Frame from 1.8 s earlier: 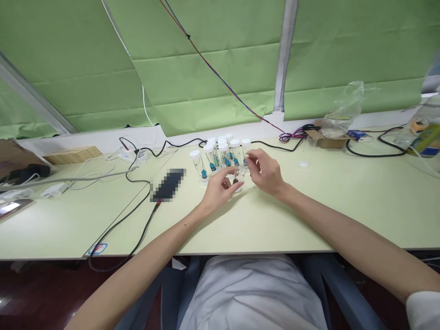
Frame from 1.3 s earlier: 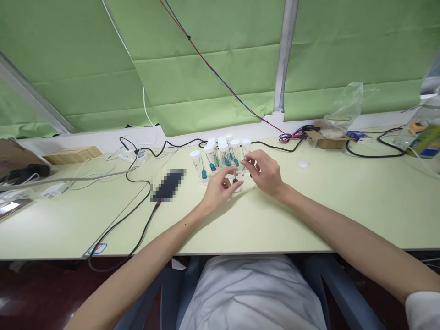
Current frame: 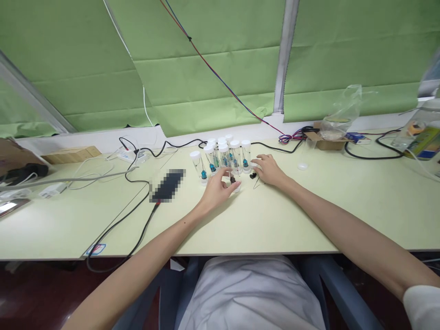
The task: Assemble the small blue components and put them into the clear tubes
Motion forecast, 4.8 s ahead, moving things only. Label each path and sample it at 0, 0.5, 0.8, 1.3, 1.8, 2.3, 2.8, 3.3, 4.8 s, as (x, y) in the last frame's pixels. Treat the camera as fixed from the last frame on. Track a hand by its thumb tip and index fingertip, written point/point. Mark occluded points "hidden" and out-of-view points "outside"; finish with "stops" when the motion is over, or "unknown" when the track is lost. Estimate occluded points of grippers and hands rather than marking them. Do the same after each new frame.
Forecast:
white tube cap: (254, 164) (257, 165) (258, 165) (263, 153) (247, 157) (249, 160) (250, 161) stops
left hand: (240, 182)/(233, 171) (239, 180)/(234, 172) (239, 181)/(234, 172) (238, 181)/(235, 174) (234, 173)/(229, 166) (235, 176)/(235, 167) (238, 181)/(238, 172) (239, 183)/(239, 173) (241, 184)/(239, 176)
right hand: (254, 167)/(250, 163) (255, 170)/(253, 169) (255, 169)/(254, 170) (260, 150)/(259, 152) (251, 157)/(248, 156) (256, 155)/(248, 158) (255, 151)/(250, 158) (252, 151)/(251, 157) (247, 160)/(246, 165)

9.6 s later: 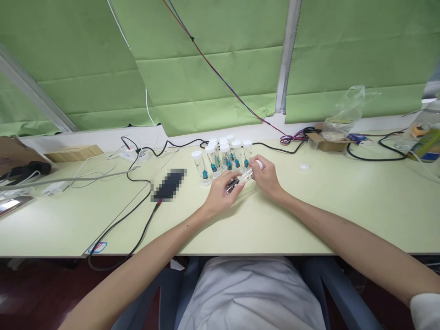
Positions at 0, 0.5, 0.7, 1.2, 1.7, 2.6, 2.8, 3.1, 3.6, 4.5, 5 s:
clear tube with dark component inside: (243, 178) (244, 177) (245, 177) (245, 178) (246, 178) (244, 176) (241, 173) (225, 163) (222, 166) (216, 170) (214, 166)
white tube cap: (258, 165) (259, 168) (260, 168) (260, 168) (260, 167) (257, 166) (254, 161) (225, 148) (220, 154) (215, 160) (213, 156)
left hand: (243, 183)/(244, 177) (244, 184)/(244, 184) (244, 183)/(245, 185) (244, 182)/(245, 186) (245, 181)/(245, 186) (244, 181)/(245, 182) (243, 179)/(242, 176) (233, 171)/(224, 165) (227, 173)/(221, 170) (222, 172)/(217, 170) (220, 169)/(210, 158)
right hand: (250, 159)/(251, 168) (247, 164)/(253, 173) (251, 163)/(257, 173) (252, 164)/(259, 173) (255, 162)/(258, 173) (267, 147)/(260, 165) (263, 150)/(258, 168) (259, 152)/(257, 171) (256, 154)/(255, 172) (251, 158)/(255, 175) (250, 160)/(254, 176)

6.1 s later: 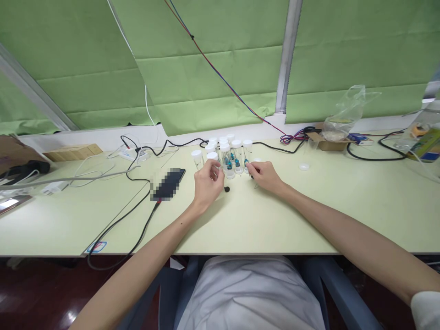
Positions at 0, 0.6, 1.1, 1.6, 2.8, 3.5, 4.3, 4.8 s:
empty clear tube: (305, 158) (305, 158) (305, 158) (305, 158) (303, 150) (293, 149) (274, 155) (274, 155)
left hand: (222, 171)/(221, 169) (225, 179)/(228, 179) (231, 185)/(233, 187) (234, 186)/(236, 186) (235, 181)/(233, 184) (236, 185)/(234, 182) (238, 191)/(235, 181) (237, 183)/(235, 179)
right hand: (247, 163)/(255, 177) (246, 164)/(254, 177) (246, 164)/(254, 177) (247, 163)/(256, 176) (298, 146)/(304, 133) (290, 148)/(296, 136) (270, 147)/(282, 134) (249, 174)/(257, 174)

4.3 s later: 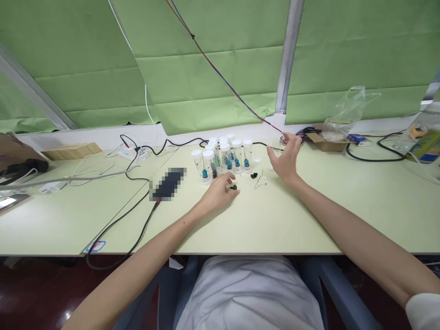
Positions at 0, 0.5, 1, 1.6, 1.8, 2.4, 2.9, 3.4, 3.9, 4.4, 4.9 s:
small dark component base: (254, 175) (254, 174) (255, 174) (242, 172) (239, 175) (235, 177) stops
left hand: (238, 190)/(235, 181) (237, 183)/(235, 179) (236, 182)/(235, 179) (237, 172)/(236, 176) (240, 174)/(237, 178) (242, 177)/(241, 177) (238, 173)/(234, 176) (238, 174)/(235, 177) stops
right hand: (270, 148)/(282, 134) (249, 174)/(257, 174) (251, 176)/(256, 176) (241, 177)/(243, 174) (237, 180)/(239, 179) (235, 183)/(230, 178) (248, 179)/(248, 177) (247, 182)/(251, 179) (248, 183)/(249, 181) stops

